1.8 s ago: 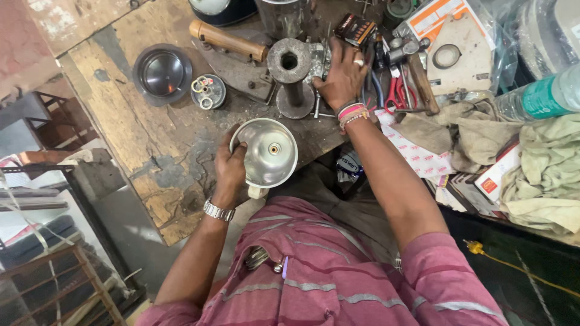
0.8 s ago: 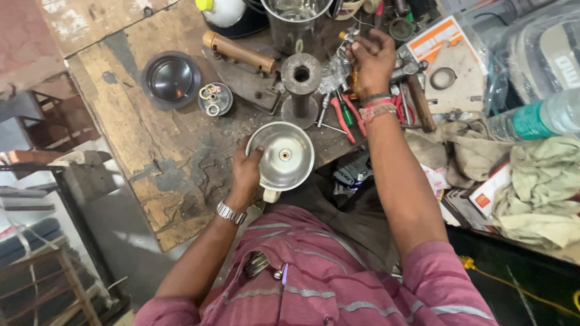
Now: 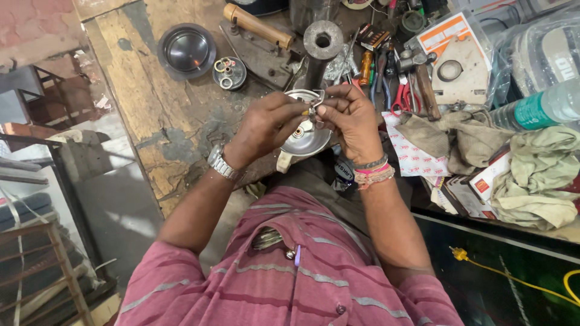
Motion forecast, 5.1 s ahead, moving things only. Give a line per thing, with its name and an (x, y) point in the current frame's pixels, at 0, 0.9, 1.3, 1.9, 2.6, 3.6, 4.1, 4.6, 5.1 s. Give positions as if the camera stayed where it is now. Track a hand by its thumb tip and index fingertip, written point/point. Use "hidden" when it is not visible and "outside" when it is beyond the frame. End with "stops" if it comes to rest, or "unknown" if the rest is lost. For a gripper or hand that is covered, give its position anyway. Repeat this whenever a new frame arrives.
steel mixer jar with cream handle: (304, 131) (304, 131) (304, 131) (304, 131) (313, 141) (293, 138) (287, 143) (306, 160) (314, 165)
mixer blade assembly with shaft: (314, 110) (304, 130) (302, 132) (299, 133) (319, 142) hidden hidden hidden hidden
left hand: (303, 120)/(307, 106) (295, 124)/(294, 120) (298, 129)/(296, 129) (293, 120)/(295, 117) (291, 121)/(286, 116) (303, 139)/(314, 121) (296, 141)/(302, 121) (304, 157)/(316, 145) (312, 163)/(317, 143)
right hand: (323, 107)/(327, 92) (349, 163)/(352, 157) (342, 165)/(343, 159) (334, 173)/(334, 167) (360, 126)/(335, 118) (295, 157)/(328, 94) (305, 136)/(333, 97) (343, 140)/(351, 119) (349, 139)/(363, 118)

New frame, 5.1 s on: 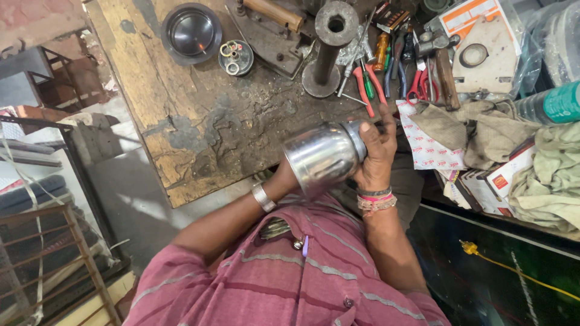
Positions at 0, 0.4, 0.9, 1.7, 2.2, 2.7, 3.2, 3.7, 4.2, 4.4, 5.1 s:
steel mixer jar with cream handle: (326, 156) (402, 124) (318, 155) (293, 122) (288, 109) (302, 106) (306, 114) (303, 115) (295, 104) (321, 124) (323, 138)
mixer blade assembly with shaft: hidden (265, 124) (248, 100) (248, 100) (248, 100) (248, 100) (248, 100) (248, 100) hidden hidden hidden
T-handle reamer tool: (349, 69) (349, 69) (349, 69) (364, 72) (448, 111) (335, 136) (334, 129) (310, 124) (336, 135) (344, 139) (373, 155)
left hand: (324, 153)/(330, 133) (264, 136)/(263, 123) (299, 115)/(310, 118) (257, 98)/(285, 92) (247, 88)/(281, 81) (258, 84)/(288, 82) (263, 84)/(294, 85) (264, 81)/(293, 84) (259, 85)/(278, 77) (279, 113)/(287, 84) (274, 101)/(291, 130)
right hand: (364, 130)/(378, 107) (455, 115)/(480, 103) (336, 107)/(328, 97) (361, 81)/(371, 60) (478, 126)/(482, 115) (357, 151)/(355, 135) (358, 140)/(355, 124) (340, 170)/(337, 151) (348, 132)/(340, 135) (342, 148)/(340, 144) (360, 156)/(353, 143)

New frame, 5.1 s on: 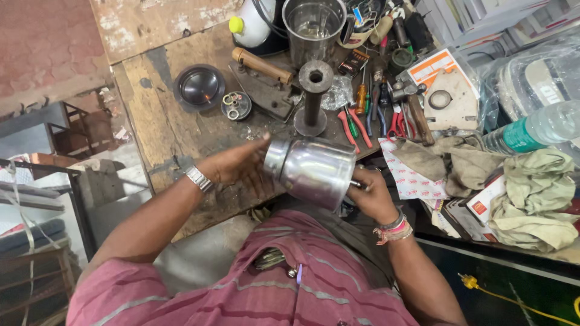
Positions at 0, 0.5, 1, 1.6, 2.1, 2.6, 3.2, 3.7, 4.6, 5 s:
steel mixer jar with cream handle: (311, 169) (314, 155) (294, 163) (290, 159) (292, 151) (295, 154) (291, 171) (287, 181) (284, 141) (278, 155)
T-handle reamer tool: (357, 184) (341, 188) (325, 192) hidden hidden hidden (244, 128) (256, 140) (290, 143) (296, 155)
left hand: (266, 136)/(282, 163) (262, 136)/(278, 118) (247, 135)/(269, 109) (263, 125)/(273, 125) (265, 120)/(271, 103) (265, 114)/(271, 106) (255, 152)/(272, 98) (256, 171)/(283, 104) (239, 112)/(270, 114) (241, 118)/(258, 121)
right hand: (345, 185)/(339, 174) (341, 183)/(339, 176) (315, 193)/(305, 179) (319, 183)/(310, 171) (310, 182)/(305, 164) (316, 176)/(310, 159) (287, 202)/(286, 172) (275, 216)/(270, 184) (305, 159)/(323, 131) (304, 174)/(289, 172)

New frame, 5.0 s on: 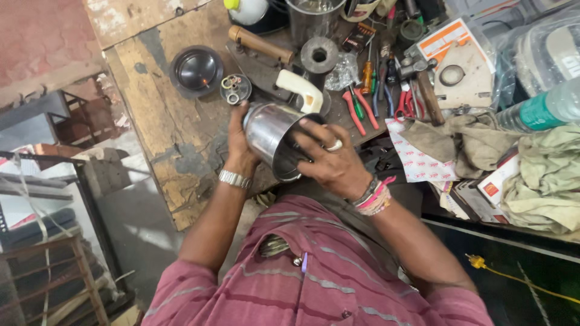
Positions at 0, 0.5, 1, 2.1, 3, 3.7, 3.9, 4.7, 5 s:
steel mixer jar with cream handle: (283, 138) (275, 139) (276, 137) (271, 140) (290, 151) (299, 145) stops
mixer blade assembly with shaft: hidden hidden hidden hidden (254, 124) (254, 124) (255, 123) (247, 113) (253, 113)
T-handle reamer tool: (301, 140) (308, 151) (308, 149) (309, 157) (381, 104) (361, 94) (361, 94) (361, 94) (380, 83)
left hand: (242, 100)/(260, 103) (232, 109)/(256, 109) (229, 107)/(249, 107) (226, 106)/(245, 103) (300, 164)/(281, 132) (250, 136)/(248, 114) (252, 132)/(252, 114) (244, 119)/(241, 107) (248, 120)/(247, 107)
right hand: (310, 160)/(295, 158) (304, 161)/(308, 138) (329, 163)/(337, 137) (322, 166)/(332, 138) (376, 133)/(371, 123) (378, 135)/(376, 123) (399, 120)/(399, 110) (356, 122)/(361, 111) (394, 98)/(393, 90)

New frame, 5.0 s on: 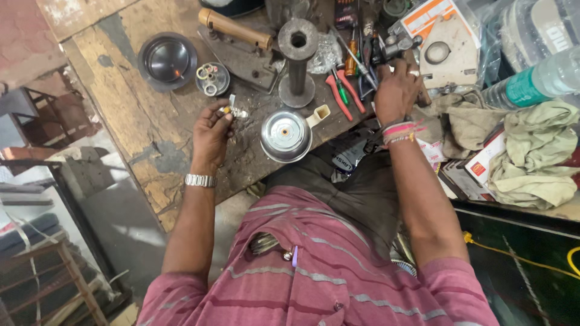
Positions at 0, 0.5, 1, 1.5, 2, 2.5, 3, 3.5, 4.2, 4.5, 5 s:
mixer blade assembly with shaft: (233, 110) (226, 113) (228, 117) (237, 115) (280, 109) (288, 114) (284, 109) (281, 112) (276, 116) (272, 107) (276, 120)
T-handle reamer tool: (362, 69) (353, 77) stops
red-handled pliers: (341, 88) (334, 91) (338, 75) (358, 69) (317, 153) (312, 153) (310, 150) (309, 151) (302, 152) (303, 152) (302, 157)
small green screwdriver: (343, 93) (343, 93) (308, 103) (301, 107) stops
left hand: (230, 117)/(227, 104) (222, 117)/(220, 105) (217, 116)/(221, 107) (234, 110)/(230, 100) (279, 110)/(276, 92) (285, 109)/(280, 88) (294, 110)/(284, 93) (276, 94)/(286, 102) (273, 96)/(283, 108) (282, 109)/(274, 97) (276, 99)/(283, 114)
right hand: (379, 83)/(377, 74) (338, 118)/(348, 102) (358, 83)/(349, 88) (358, 108)/(356, 100) (316, 166)/(314, 164) (308, 164)/(309, 159) (310, 178)/(310, 159) (317, 176)/(311, 154) (314, 177)/(308, 146) (309, 181)/(306, 163) (313, 178)/(307, 152)

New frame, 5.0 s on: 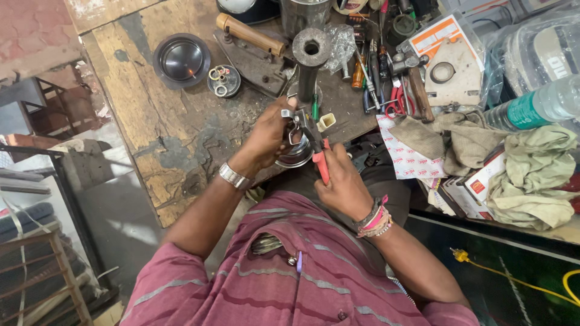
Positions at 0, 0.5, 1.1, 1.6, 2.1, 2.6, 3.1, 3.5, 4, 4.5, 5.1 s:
steel mixer jar with cream handle: (294, 145) (294, 145) (294, 145) (294, 145) (294, 145) (294, 145) (295, 143) (275, 128) (293, 135) (298, 148) (324, 149)
mixer blade assembly with shaft: (293, 119) (298, 107) (295, 113) (286, 106) (276, 111) (331, 121) (350, 121) (310, 133) (282, 128) (280, 130) (315, 151)
red-handled pliers: (318, 154) (319, 152) (318, 152) (346, 150) (340, 111) (345, 107) stops
left hand: (292, 101)/(297, 116) (298, 103)/(294, 95) (295, 96)/(302, 107) (268, 91)/(286, 97) (270, 98)/(278, 106) (299, 112)/(295, 99) (296, 149)/(287, 121) (236, 112)/(256, 107) (255, 113)/(278, 112) (262, 114)/(281, 115) (294, 129)/(292, 124)
right hand: (321, 180)/(318, 155) (318, 183)/(318, 165) (319, 182)/(318, 155) (341, 176)/(337, 158) (347, 117)/(350, 106) (340, 127)/(340, 116) (356, 130)/(353, 115) (323, 146)/(325, 132) (298, 141)/(293, 133) (294, 152)/(286, 140) (331, 139)/(319, 133)

